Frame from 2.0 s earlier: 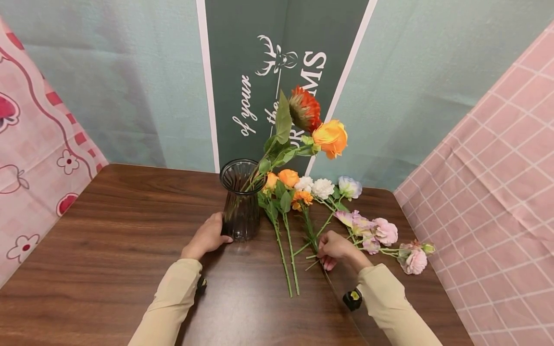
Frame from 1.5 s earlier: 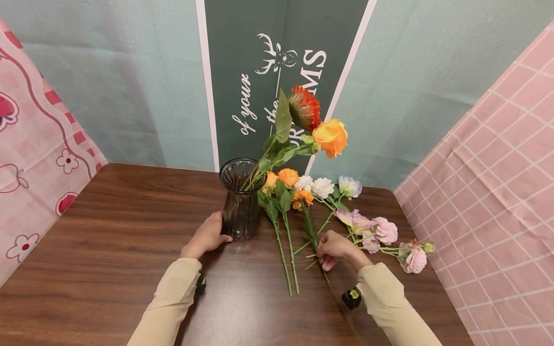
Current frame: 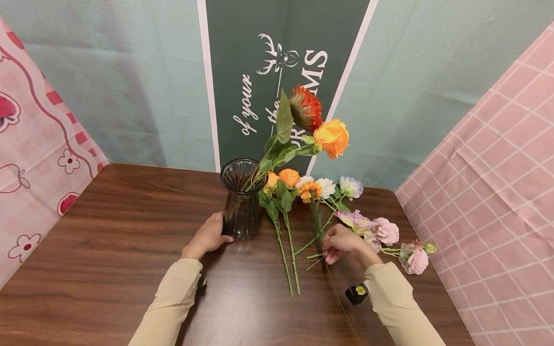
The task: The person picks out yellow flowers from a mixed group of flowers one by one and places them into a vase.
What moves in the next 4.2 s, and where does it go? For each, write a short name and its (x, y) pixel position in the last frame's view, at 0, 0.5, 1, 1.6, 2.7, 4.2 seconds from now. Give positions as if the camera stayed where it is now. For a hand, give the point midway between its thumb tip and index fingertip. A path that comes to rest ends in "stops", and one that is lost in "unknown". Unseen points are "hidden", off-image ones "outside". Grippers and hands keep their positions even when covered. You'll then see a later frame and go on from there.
orange carnation: (312, 193) (317, 188) (322, 185) (326, 182) (350, 180) (366, 176)
right hand: (331, 251) (332, 245) (333, 242) (330, 238) (329, 225) (328, 209)

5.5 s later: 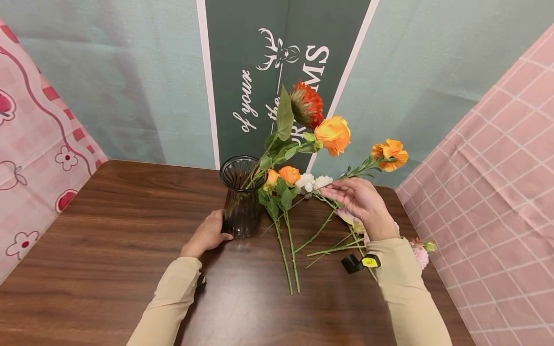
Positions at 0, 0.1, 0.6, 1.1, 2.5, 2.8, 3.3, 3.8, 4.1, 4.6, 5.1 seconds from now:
orange carnation: (388, 157) (389, 155) (400, 142) (408, 143) (398, 125) (394, 123) (382, 119) (369, 117) (363, 117) (352, 118) (352, 117)
right hand: (342, 183) (342, 181) (344, 163) (345, 156) (319, 154) (314, 156) (303, 159) (296, 164) (294, 166) (288, 172) (291, 170)

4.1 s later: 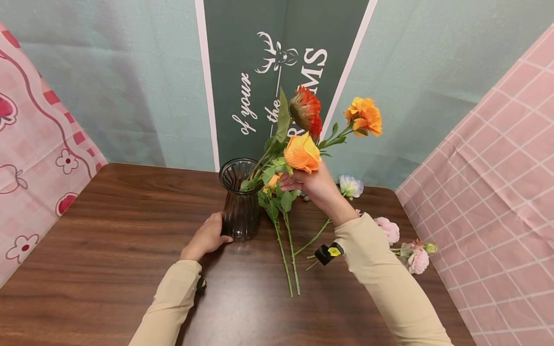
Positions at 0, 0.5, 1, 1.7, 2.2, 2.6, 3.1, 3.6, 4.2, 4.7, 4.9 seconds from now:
orange carnation: (362, 118) (351, 119) (350, 119) (340, 120) (331, 124) stops
right hand: (292, 168) (287, 174) (290, 172) (287, 173) (278, 182) (284, 184) (293, 183) (302, 192) (300, 215) (297, 226) (297, 227)

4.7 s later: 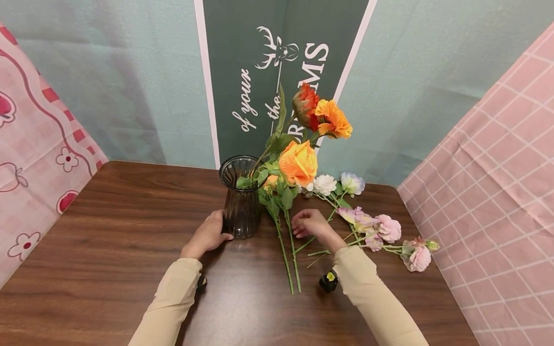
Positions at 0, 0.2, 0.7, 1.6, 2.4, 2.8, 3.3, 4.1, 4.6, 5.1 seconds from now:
yellow-orange rose with leafy stem: (288, 188) (288, 188) (288, 188) (287, 190) (286, 190) (288, 190) (294, 190) (327, 166) (343, 167) (351, 170)
right hand: (298, 224) (298, 226) (297, 230) (297, 232) (297, 233) (299, 232) (300, 228) (313, 222) (322, 219) (325, 219)

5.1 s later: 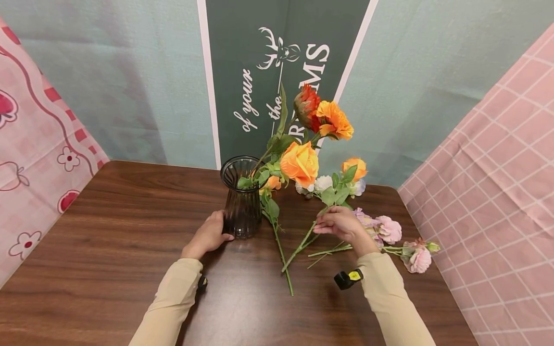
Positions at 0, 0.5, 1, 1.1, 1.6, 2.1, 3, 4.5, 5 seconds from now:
yellow-orange rose with leafy stem: (352, 171) (368, 177) (369, 175) (369, 174) (374, 172) (378, 166) (383, 158) (393, 148) (399, 142)
right hand: (325, 220) (328, 219) (328, 215) (328, 214) (329, 208) (331, 200) (332, 187) (329, 163) (325, 161)

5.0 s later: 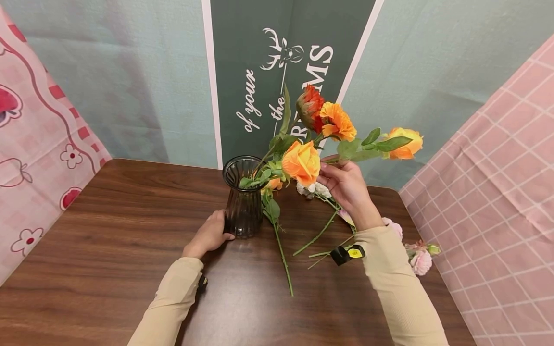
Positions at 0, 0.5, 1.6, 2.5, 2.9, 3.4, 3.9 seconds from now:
yellow-orange rose with leafy stem: (402, 143) (405, 135) (414, 123) (405, 118) (395, 117) (387, 119) (380, 118)
right hand: (327, 162) (324, 158) (320, 152) (310, 148) (302, 151) (296, 161) (291, 162)

